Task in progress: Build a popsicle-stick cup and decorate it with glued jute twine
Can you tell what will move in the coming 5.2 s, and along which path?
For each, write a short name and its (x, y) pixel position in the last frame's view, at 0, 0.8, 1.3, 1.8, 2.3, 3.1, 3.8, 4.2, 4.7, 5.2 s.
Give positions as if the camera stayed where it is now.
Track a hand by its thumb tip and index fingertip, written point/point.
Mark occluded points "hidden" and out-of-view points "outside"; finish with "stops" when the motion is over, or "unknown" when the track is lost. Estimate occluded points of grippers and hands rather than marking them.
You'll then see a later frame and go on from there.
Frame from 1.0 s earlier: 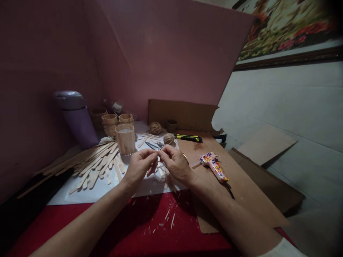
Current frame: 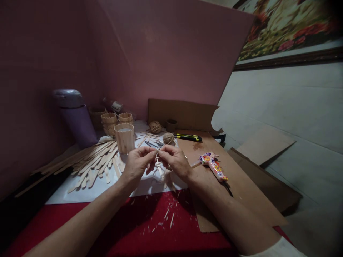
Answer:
piece of jute twine: (158, 153) (158, 153) (161, 154) (161, 158) (158, 162) (157, 155) (159, 156) stops
left hand: (161, 151)/(157, 156) (161, 151)/(157, 155) (163, 151)/(157, 159) (167, 159)/(156, 165) (161, 154)/(155, 157) (159, 156)/(150, 161) (161, 154)/(158, 158) (162, 155)/(160, 158) (162, 151)/(156, 158) (165, 153)/(156, 161)
right hand: (159, 152)/(161, 159) (158, 152)/(159, 159) (159, 148)/(161, 152) (161, 154)/(163, 158) (159, 151)/(162, 158) (161, 155)/(158, 158) (158, 154)/(162, 157) (157, 154)/(163, 158) (156, 153)/(162, 158) (158, 151)/(163, 155)

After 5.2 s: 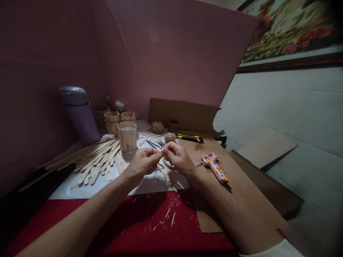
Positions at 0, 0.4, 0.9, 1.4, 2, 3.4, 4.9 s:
right hand: (160, 149)/(165, 154) (164, 145)/(163, 151) (165, 152)/(162, 155) (164, 150)/(164, 155) (163, 150)/(164, 154) (160, 156)/(160, 159) (162, 154)/(159, 156)

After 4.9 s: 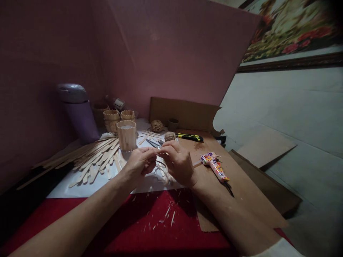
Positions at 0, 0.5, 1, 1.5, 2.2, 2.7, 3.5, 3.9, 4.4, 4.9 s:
left hand: (162, 150)/(154, 158) (164, 150)/(158, 156) (165, 149)/(159, 156) (166, 149)/(160, 155) (164, 149)/(157, 155) (169, 152)/(162, 158) (166, 149)/(160, 154) stops
right hand: (162, 153)/(159, 155) (161, 151)/(164, 156) (163, 149)/(163, 153) (164, 144)/(164, 152) (163, 147)/(164, 152) stops

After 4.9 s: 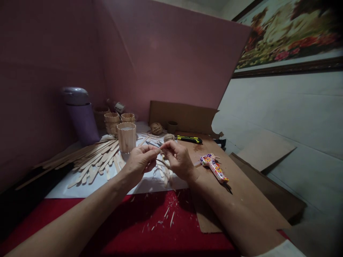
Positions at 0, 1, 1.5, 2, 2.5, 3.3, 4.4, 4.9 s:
piece of jute twine: (160, 149) (159, 152) (156, 153) (157, 153) (160, 152) (158, 152) (161, 157) (161, 156)
left hand: (163, 150)/(158, 155) (163, 151)/(156, 156) (157, 153)/(148, 160) (159, 152)/(149, 160) (164, 152)/(158, 157) (161, 150)/(154, 154) (164, 157)/(159, 159) (165, 155)/(159, 158)
right hand: (164, 149)/(161, 152) (161, 150)/(161, 154) (161, 155)/(159, 158) (159, 152)/(161, 156) (161, 151)/(163, 155) (161, 152)/(160, 155) (162, 157)/(165, 158) (163, 156)/(164, 158)

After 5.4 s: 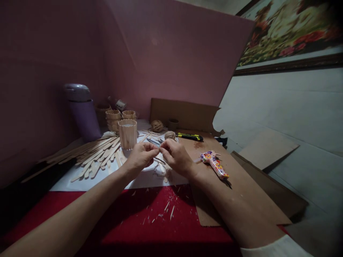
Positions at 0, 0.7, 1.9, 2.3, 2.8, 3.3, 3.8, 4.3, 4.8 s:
piece of jute twine: (160, 150) (158, 147) (170, 141) (163, 140) (153, 141) (149, 137) (153, 140) (154, 144) (150, 136)
left hand: (164, 150)/(158, 153) (161, 148)/(152, 153) (150, 146)/(148, 152) (145, 140)/(142, 145) (140, 129)/(137, 137) (136, 119)/(142, 130) (142, 129)/(140, 131) (144, 131)/(142, 130) (140, 125)/(138, 128)
right hand: (161, 149)/(161, 152) (157, 153)/(157, 146) (196, 124)/(198, 131) (186, 130)/(188, 134) (170, 146)/(171, 151) (169, 147)/(171, 152) (168, 148)/(171, 153) (163, 155)/(166, 160) (164, 145)/(162, 148)

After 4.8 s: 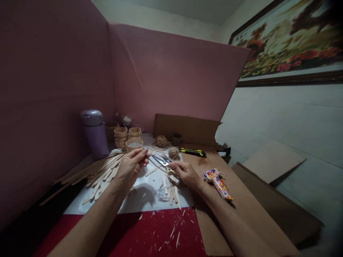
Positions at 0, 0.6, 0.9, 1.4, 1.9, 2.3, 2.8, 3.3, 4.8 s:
piece of jute twine: (158, 158) (156, 162) (151, 178) (149, 188) (151, 190) (150, 191) (150, 193) (151, 193) (153, 190)
gold-handled scissors: (167, 167) (167, 167) (171, 167) (179, 170) (176, 178) (178, 179) (180, 181) (182, 184) (187, 180)
left hand: (149, 151)/(147, 151) (143, 148)/(141, 148) (143, 147)/(143, 148) (155, 155)/(154, 158) (157, 159)/(156, 164) (155, 163)/(155, 167) (158, 164)/(156, 169) (160, 164)/(159, 170) (161, 167)/(160, 172)
right hand: (170, 166)/(168, 168) (173, 159)/(173, 164) (177, 174)/(177, 170) (174, 173)/(176, 170) (180, 191)/(171, 183) (177, 197)/(170, 178) (181, 203)/(178, 193) (188, 199)/(178, 189) (189, 196)/(182, 180)

